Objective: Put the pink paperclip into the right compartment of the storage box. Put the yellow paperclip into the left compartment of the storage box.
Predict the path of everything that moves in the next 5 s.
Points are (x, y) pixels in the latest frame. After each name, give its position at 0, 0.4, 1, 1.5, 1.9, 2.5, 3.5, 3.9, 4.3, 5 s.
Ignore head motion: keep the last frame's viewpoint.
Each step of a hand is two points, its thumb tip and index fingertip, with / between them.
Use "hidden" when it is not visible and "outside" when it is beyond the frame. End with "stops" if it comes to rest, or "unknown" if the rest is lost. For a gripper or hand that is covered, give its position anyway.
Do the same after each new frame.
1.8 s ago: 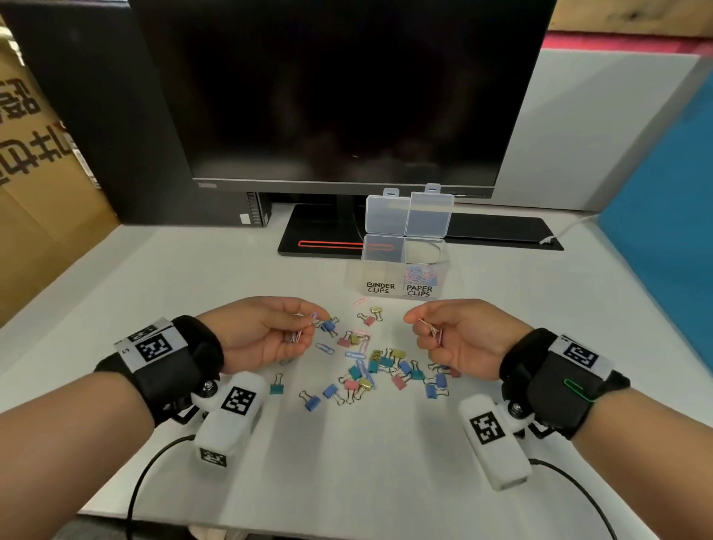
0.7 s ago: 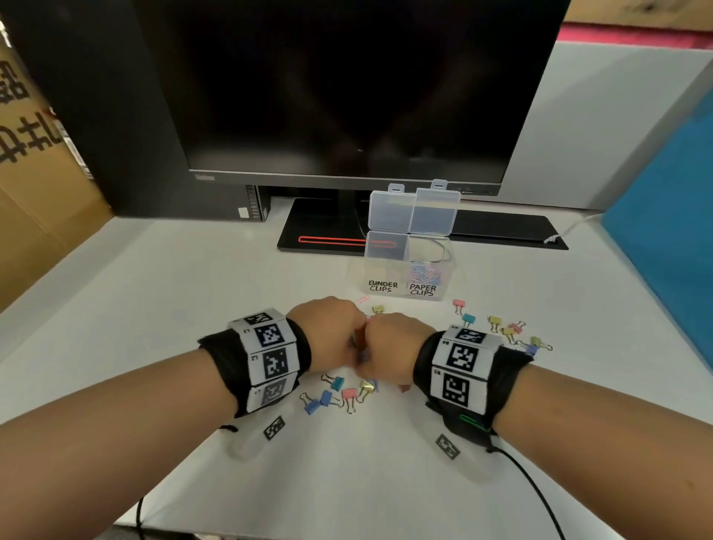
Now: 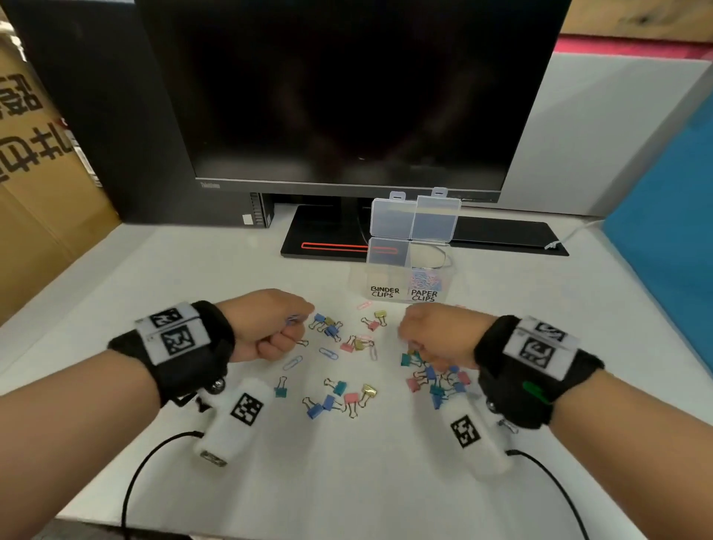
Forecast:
bunch of paperclips: (293, 321) (266, 330) hidden hidden hidden (284, 310) hidden hidden hidden hidden
bunch of paperclips: hidden (427, 314) hidden hidden hidden (464, 299) (516, 335) hidden hidden hidden
left hand: (308, 311)/(291, 315) (293, 317)/(282, 327) (318, 360)/(318, 358) (335, 364)/(335, 348) (335, 360)/(323, 355) (302, 304)/(315, 304) (359, 300)/(347, 298) (379, 312)/(365, 299) (359, 301)/(362, 305) unknown
right hand: (402, 334)/(410, 347) (418, 310)/(409, 305) (411, 324)/(395, 333) (368, 345)/(367, 329) (365, 356)/(386, 348) (440, 292)/(461, 296) (493, 338)/(495, 339) (475, 288)/(463, 283) (449, 248)/(440, 236) (530, 269)/(514, 269)

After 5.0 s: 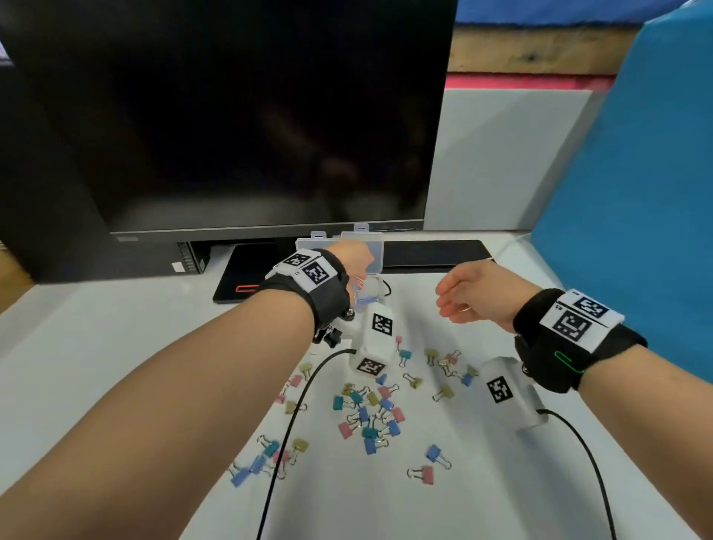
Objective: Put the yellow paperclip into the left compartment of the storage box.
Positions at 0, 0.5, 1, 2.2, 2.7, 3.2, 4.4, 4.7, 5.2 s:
handful of binder clips: hidden hidden hidden (326, 384) (292, 372) (271, 280) hidden hidden hidden
handful of binder clips: hidden hidden hidden (396, 391) (378, 365) (321, 287) hidden hidden hidden
right hand: (451, 296)/(437, 298) (468, 407)/(462, 350) (417, 401)/(409, 382) (381, 385)/(380, 384) (368, 347)/(352, 353) (350, 286)/(327, 274) (435, 364)/(417, 348) (352, 447)/(352, 393) (365, 404)/(358, 388)

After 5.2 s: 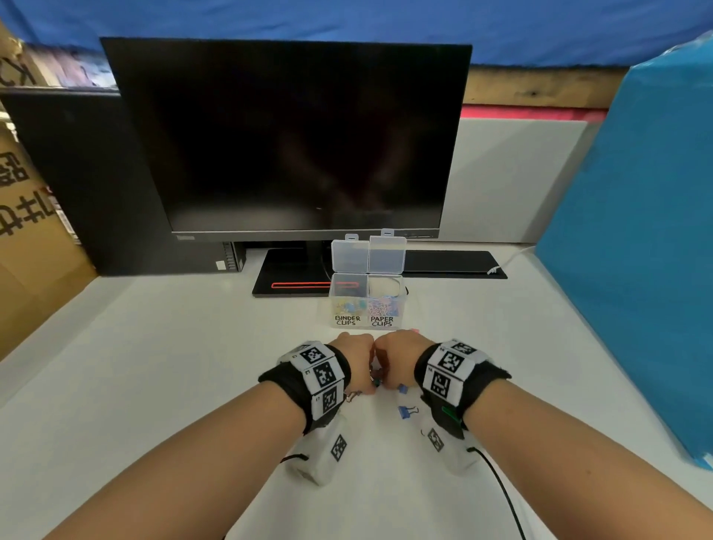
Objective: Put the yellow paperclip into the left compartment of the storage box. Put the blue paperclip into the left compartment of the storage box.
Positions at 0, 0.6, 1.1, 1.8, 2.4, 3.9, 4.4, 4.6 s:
left hand: (373, 388)/(369, 357) (360, 368)/(362, 362) (344, 349)/(349, 342) (321, 237)/(339, 273) (336, 351)/(332, 331) (359, 387)/(360, 376) (355, 361)/(362, 357) (338, 349)/(348, 348)
right hand: (388, 382)/(381, 369) (386, 374)/(388, 364) (396, 344)/(397, 340) (378, 282)/(362, 275) (445, 418)/(436, 373) (373, 382)/(369, 382) (381, 368)/(381, 365) (390, 361)/(390, 355)

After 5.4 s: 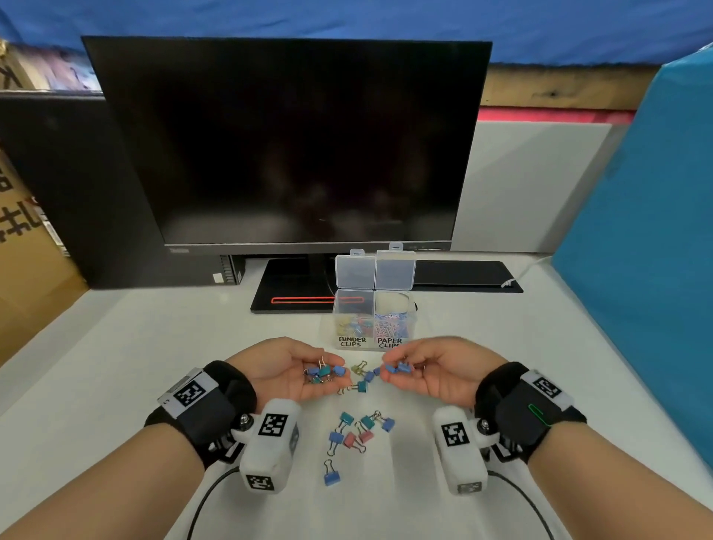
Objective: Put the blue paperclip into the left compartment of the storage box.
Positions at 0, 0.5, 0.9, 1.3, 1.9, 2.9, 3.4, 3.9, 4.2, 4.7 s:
handful of binder clips: (323, 372) (334, 288) (349, 299) hidden hidden hidden hidden hidden hidden hidden
left hand: (331, 359)/(346, 364) (333, 290)/(344, 285) (364, 271)/(358, 287) (370, 266)/(359, 281) (339, 401)/(336, 360) (351, 454)/(350, 377) (362, 434)/(359, 404) (358, 412)/(353, 396) (354, 400)/(352, 380) (367, 394)/(364, 377)
right hand: (404, 364)/(384, 359) (389, 301)/(367, 291) (430, 304)/(405, 296) (465, 337)/(453, 341) (463, 408)/(453, 363) (380, 437)/(363, 375) (374, 426)/(360, 402) (371, 412)/(369, 394) (364, 404)/(362, 392) (365, 383)/(370, 381)

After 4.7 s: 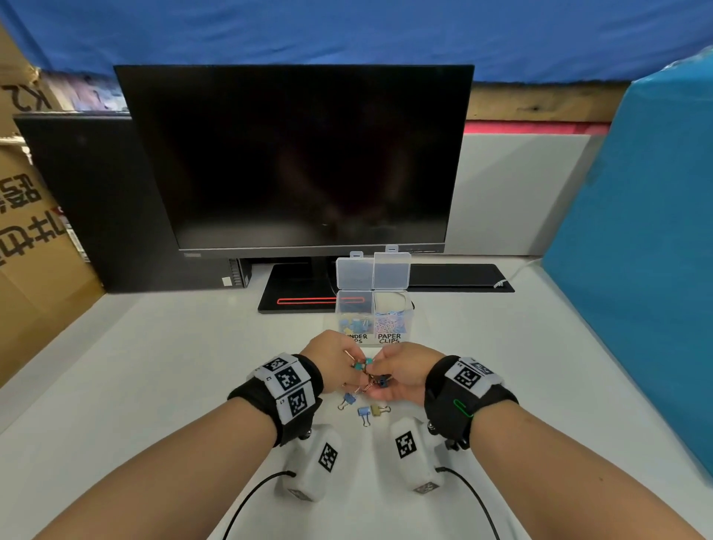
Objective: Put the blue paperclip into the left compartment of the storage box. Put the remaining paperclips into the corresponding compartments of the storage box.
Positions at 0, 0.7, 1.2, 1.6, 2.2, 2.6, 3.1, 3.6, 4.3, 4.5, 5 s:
handful of binder clips: (361, 364) (329, 325) hidden hidden hidden hidden hidden hidden hidden hidden hidden
handful of binder clips: (380, 380) (389, 321) hidden hidden hidden hidden hidden hidden hidden hidden hidden
yellow binder clip: (379, 410) (379, 410) (379, 410) (379, 410) (379, 410) (379, 410) (379, 410) (379, 410) (379, 410) (387, 395) (408, 357)
blue binder clip: hidden hidden hidden hidden hidden hidden hidden hidden (340, 410) (333, 401) (316, 377)
left hand: (368, 382)/(365, 367) (328, 307)/(342, 319) (344, 268)/(353, 287) (355, 420)/(358, 368) (362, 416)/(360, 389) (358, 407)/(356, 394) (355, 395)/(357, 388) (359, 391)/(360, 380) (337, 382)/(334, 386) (348, 401)/(339, 381) (317, 374)/(321, 373)
right hand: (366, 372)/(371, 370) (393, 328)/(377, 319) (381, 299)/(364, 292) (380, 418)/(363, 371) (378, 411)/(366, 393) (374, 406)/(371, 392) (386, 399)/(390, 393) (396, 400)/(400, 397) (398, 376)/(394, 385) (381, 399)/(392, 376) (403, 358)/(408, 362)

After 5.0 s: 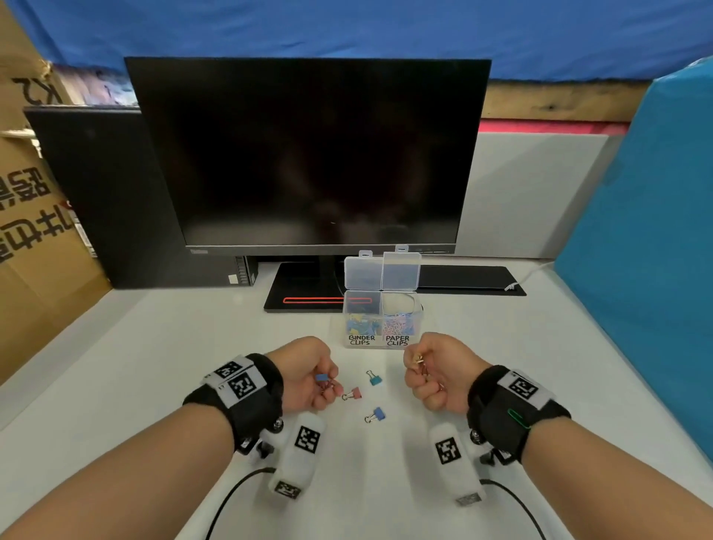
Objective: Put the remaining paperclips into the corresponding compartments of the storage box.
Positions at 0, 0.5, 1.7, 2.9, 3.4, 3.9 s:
teal binder clip: (375, 380) (375, 380) hidden (310, 371) (347, 288) hidden
left hand: (324, 375)/(327, 375) (364, 399)/(357, 380) (380, 382)/(373, 368) (317, 369)/(312, 367) (349, 257)/(354, 283) (341, 295)/(348, 294)
right hand: (412, 361)/(418, 365) (385, 393)/(388, 395) (397, 386)/(409, 378) (347, 390)/(354, 379) (373, 310)/(390, 322) (357, 294)/(370, 298)

